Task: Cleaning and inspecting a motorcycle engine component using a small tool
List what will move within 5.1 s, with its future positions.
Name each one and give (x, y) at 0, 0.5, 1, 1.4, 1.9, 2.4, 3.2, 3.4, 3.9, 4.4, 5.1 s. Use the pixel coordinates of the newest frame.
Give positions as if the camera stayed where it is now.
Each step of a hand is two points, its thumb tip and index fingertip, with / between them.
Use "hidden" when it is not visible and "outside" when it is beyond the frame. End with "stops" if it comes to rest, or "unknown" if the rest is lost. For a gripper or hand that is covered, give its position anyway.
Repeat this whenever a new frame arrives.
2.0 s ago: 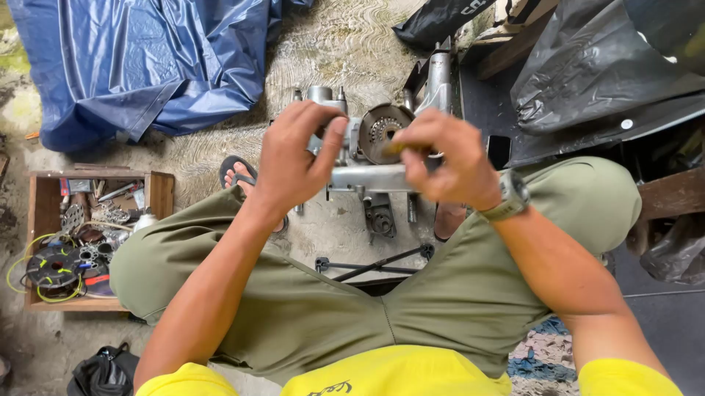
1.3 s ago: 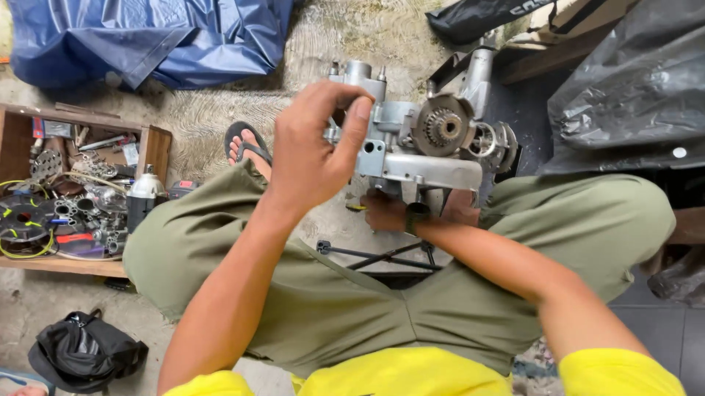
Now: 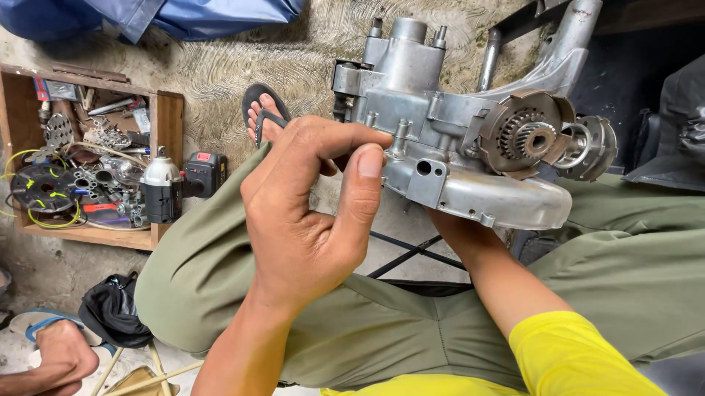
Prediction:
small dark metal engine part: (337, 164) (332, 166) (342, 160) (347, 160) (346, 163) (391, 261) (446, 184) (445, 181) (448, 174) (446, 182) (448, 183)
dark-handled pliers: hidden hidden hidden hidden hidden (427, 228) (483, 226) (482, 227) (480, 214) (485, 209) (485, 210)
left hand: (368, 149)/(380, 147) (363, 151)/(378, 148) (372, 146)/(386, 141) (381, 143)/(391, 140) (384, 142)/(391, 139) (378, 238)/(401, 234) (438, 170)/(446, 175) (440, 165)/(447, 167) (441, 165)/(449, 161) (437, 169)/(445, 166) (441, 168)/(450, 169)
right hand: (400, 230)/(393, 226) (407, 236)/(399, 231) (409, 233)/(400, 229) (396, 205)/(387, 202) (404, 195)/(394, 191) (446, 237)/(434, 221) (477, 226)/(477, 216) (475, 224)/(475, 214) (474, 210)/(474, 205) (479, 210)/(478, 203) (479, 210)/(477, 199)

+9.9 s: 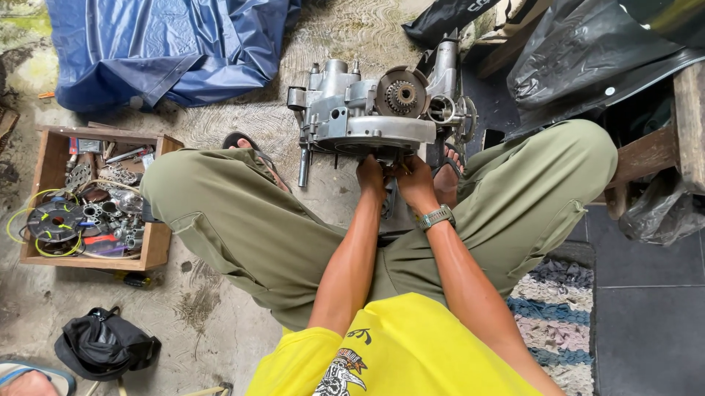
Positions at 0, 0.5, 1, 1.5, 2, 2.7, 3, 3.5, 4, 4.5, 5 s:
dark-handled pliers: (403, 168) (403, 167) (404, 166) (402, 166) (401, 167) (399, 166) (398, 167) (396, 167) (390, 164) stops
left hand: (376, 157)/(381, 160) (379, 160)/(384, 158) (378, 158)/(378, 158) (375, 157)/(378, 158) (375, 154)/(380, 157) (374, 152)/(380, 157) (372, 158)/(379, 160) (373, 153)/(378, 157) (359, 160)/(373, 163) (371, 157)/(372, 161) (374, 158)/(374, 159)
right hand: (396, 163)/(396, 161) (395, 164)/(396, 162) (395, 163)/(396, 162) (395, 164)/(396, 162) (394, 162)/(395, 160) (391, 160)/(392, 158) (390, 161)/(391, 160) (389, 162)/(391, 159) (386, 160)/(385, 159) (382, 158)/(383, 152) (384, 157)/(384, 150)

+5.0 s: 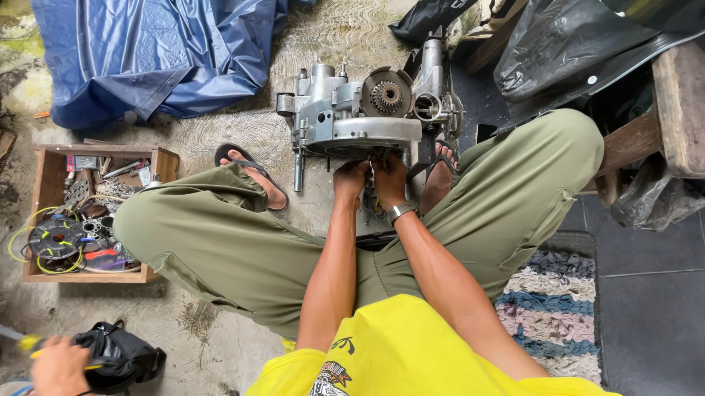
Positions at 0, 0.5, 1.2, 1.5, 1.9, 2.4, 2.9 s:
left hand: (366, 162)/(367, 163) (367, 160)/(355, 153) (361, 160)/(360, 156) (360, 159)/(358, 155) (364, 158)/(360, 153) (365, 157)/(365, 155) (367, 157)/(366, 155)

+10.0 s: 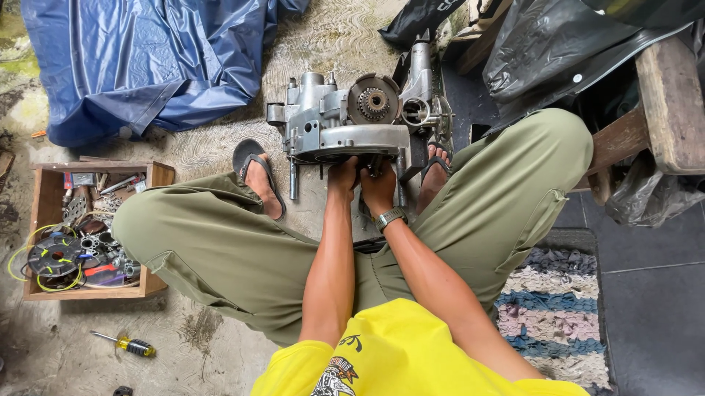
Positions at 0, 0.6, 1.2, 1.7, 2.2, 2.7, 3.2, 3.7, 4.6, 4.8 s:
left hand: (357, 158)/(355, 160) (360, 160)/(358, 159) (352, 159)/(350, 159) (326, 165)/(329, 163) (328, 165)/(331, 162) (333, 164)/(334, 162) (336, 162)/(336, 161) stops
right hand: (366, 167)/(372, 156) (365, 163)/(368, 160) (362, 163)/(362, 163) (356, 164)/(356, 163) (358, 162)/(356, 162) (362, 162)/(357, 168) (363, 161)/(361, 163) stops

